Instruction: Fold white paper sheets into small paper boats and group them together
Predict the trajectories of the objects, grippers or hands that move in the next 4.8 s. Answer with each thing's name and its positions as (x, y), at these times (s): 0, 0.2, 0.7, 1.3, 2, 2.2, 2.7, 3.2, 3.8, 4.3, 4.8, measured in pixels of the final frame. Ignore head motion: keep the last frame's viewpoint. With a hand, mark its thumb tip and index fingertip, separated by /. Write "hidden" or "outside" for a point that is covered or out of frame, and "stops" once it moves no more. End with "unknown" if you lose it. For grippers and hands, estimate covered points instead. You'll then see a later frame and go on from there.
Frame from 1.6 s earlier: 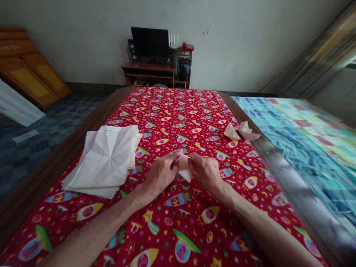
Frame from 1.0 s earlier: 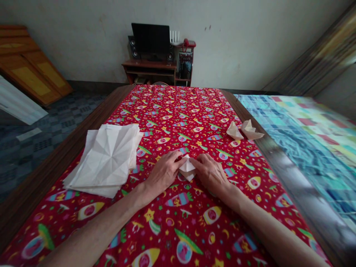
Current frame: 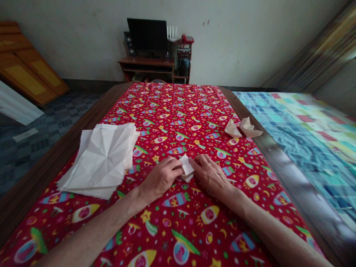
white folded paper boat: (186, 168) (186, 168) (185, 168) (185, 169) (186, 169) (188, 169) (185, 169) (185, 168) (184, 168) (184, 163) (179, 168)
left hand: (181, 173)/(185, 174) (182, 175)/(185, 175) (177, 169)/(180, 170) (177, 164)/(173, 168) (180, 172)/(189, 167) (176, 177)/(189, 167) (170, 176)/(184, 166) (172, 165)/(175, 163) (182, 156)/(179, 163) (176, 161)/(176, 145) (174, 163)/(179, 159)
right hand: (194, 168)/(191, 165) (195, 172)/(188, 163) (195, 171)/(190, 170) (194, 165)/(197, 169) (193, 165)/(197, 168) (196, 165)/(197, 166) (202, 178)/(189, 168) (203, 178)/(193, 168) (181, 170)/(178, 155) (189, 162)/(191, 155) (190, 165)/(190, 166)

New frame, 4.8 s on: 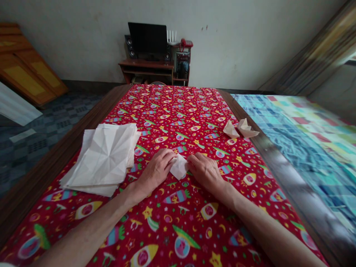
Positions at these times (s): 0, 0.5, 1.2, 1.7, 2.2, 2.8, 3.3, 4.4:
white folded paper boat: (179, 167) (179, 167) (178, 164) (179, 161) (178, 161) (180, 159) (179, 158) (176, 161)
left hand: (174, 161)/(179, 158) (166, 169)/(175, 166) (172, 172)/(174, 170) (172, 161)/(169, 166) (171, 160)/(166, 164) (180, 181)/(185, 162) (180, 180)/(185, 164) (167, 161)/(173, 157)
right hand: (190, 163)/(190, 165) (190, 179)/(179, 177) (186, 175)/(182, 172) (187, 164)/(189, 168) (185, 161)/(191, 165) (185, 160)/(191, 165) (187, 181)/(176, 168) (180, 167)/(182, 164)

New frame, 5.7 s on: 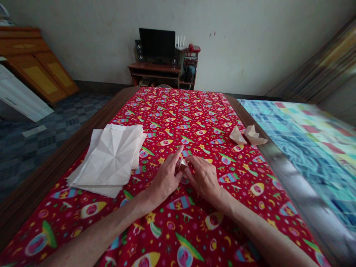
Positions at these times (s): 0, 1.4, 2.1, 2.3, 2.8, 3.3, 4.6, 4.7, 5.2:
white folded paper boat: (183, 164) (185, 171) (185, 169) (186, 169) (185, 172) (185, 173) stops
left hand: (179, 168)/(183, 146) (180, 169)/(188, 165) (180, 172)/(188, 165) (181, 170)/(185, 162) (178, 171)/(187, 164) (180, 173)/(185, 168) (178, 176)/(187, 169) (178, 177)/(187, 169) (179, 175)/(181, 176)
right hand: (186, 167)/(186, 167) (189, 172)/(185, 166) (193, 169)/(189, 167) (193, 168)/(191, 169) (191, 171)/(189, 170) (192, 175)/(188, 172) (192, 180)/(188, 179) stops

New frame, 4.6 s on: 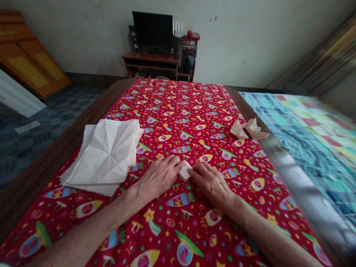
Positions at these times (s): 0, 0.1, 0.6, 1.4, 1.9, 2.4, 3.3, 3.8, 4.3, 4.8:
left hand: (177, 172)/(186, 165) (177, 174)/(187, 165) (178, 171)/(180, 173) (179, 167)/(175, 169) (182, 169)/(174, 168) (179, 169)/(174, 166) (181, 169)/(179, 170) (177, 170)/(178, 172) (178, 167)/(176, 169) (181, 166)/(174, 167)
right hand: (192, 176)/(188, 175) (192, 176)/(188, 175) (192, 175)/(189, 176) (193, 169)/(194, 175) (190, 169)/(196, 173) (192, 171)/(194, 172) (189, 172)/(188, 169) (192, 173)/(189, 176) (189, 171)/(189, 176) (186, 168)/(191, 171)

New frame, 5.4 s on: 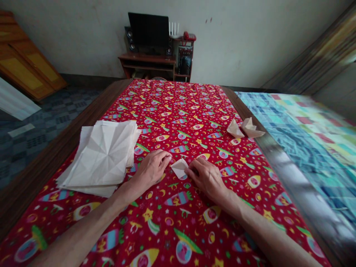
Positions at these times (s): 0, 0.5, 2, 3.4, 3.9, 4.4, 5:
white folded paper boat: (180, 168) (182, 171) (183, 164) (182, 164) (186, 161) (186, 158) (188, 172)
left hand: (171, 158)/(173, 160) (182, 162)/(180, 164) (168, 159)/(172, 155) (170, 171)/(178, 166) (177, 165)/(184, 152) (183, 158)/(180, 149) (179, 162)/(184, 149)
right hand: (187, 169)/(190, 172) (188, 167)/(188, 163) (199, 160)/(201, 165) (195, 173)/(187, 171) (192, 167)/(188, 158) (192, 171)/(188, 174) (190, 165)/(190, 169)

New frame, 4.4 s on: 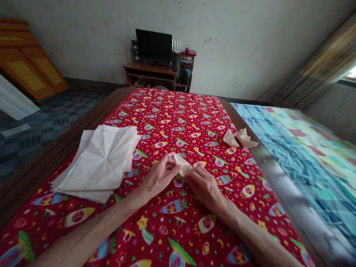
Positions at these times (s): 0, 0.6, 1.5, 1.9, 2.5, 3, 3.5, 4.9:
white folded paper boat: (182, 165) (184, 179) (184, 179) (182, 182) (202, 162) (237, 135) (236, 137) (234, 138)
left hand: (180, 166)/(178, 156) (176, 169)/(181, 156) (183, 170)/(179, 155) (182, 166)/(181, 157) (178, 163)/(180, 156) (180, 170)/(185, 165) (180, 170)/(185, 167) (179, 173)/(186, 170)
right hand: (188, 178)/(184, 181) (187, 172)/(186, 177) (188, 177)/(188, 172) (189, 181)/(184, 180) (208, 161)/(205, 160) (243, 132)/(241, 134) (240, 137)/(237, 140) (234, 136)/(233, 140)

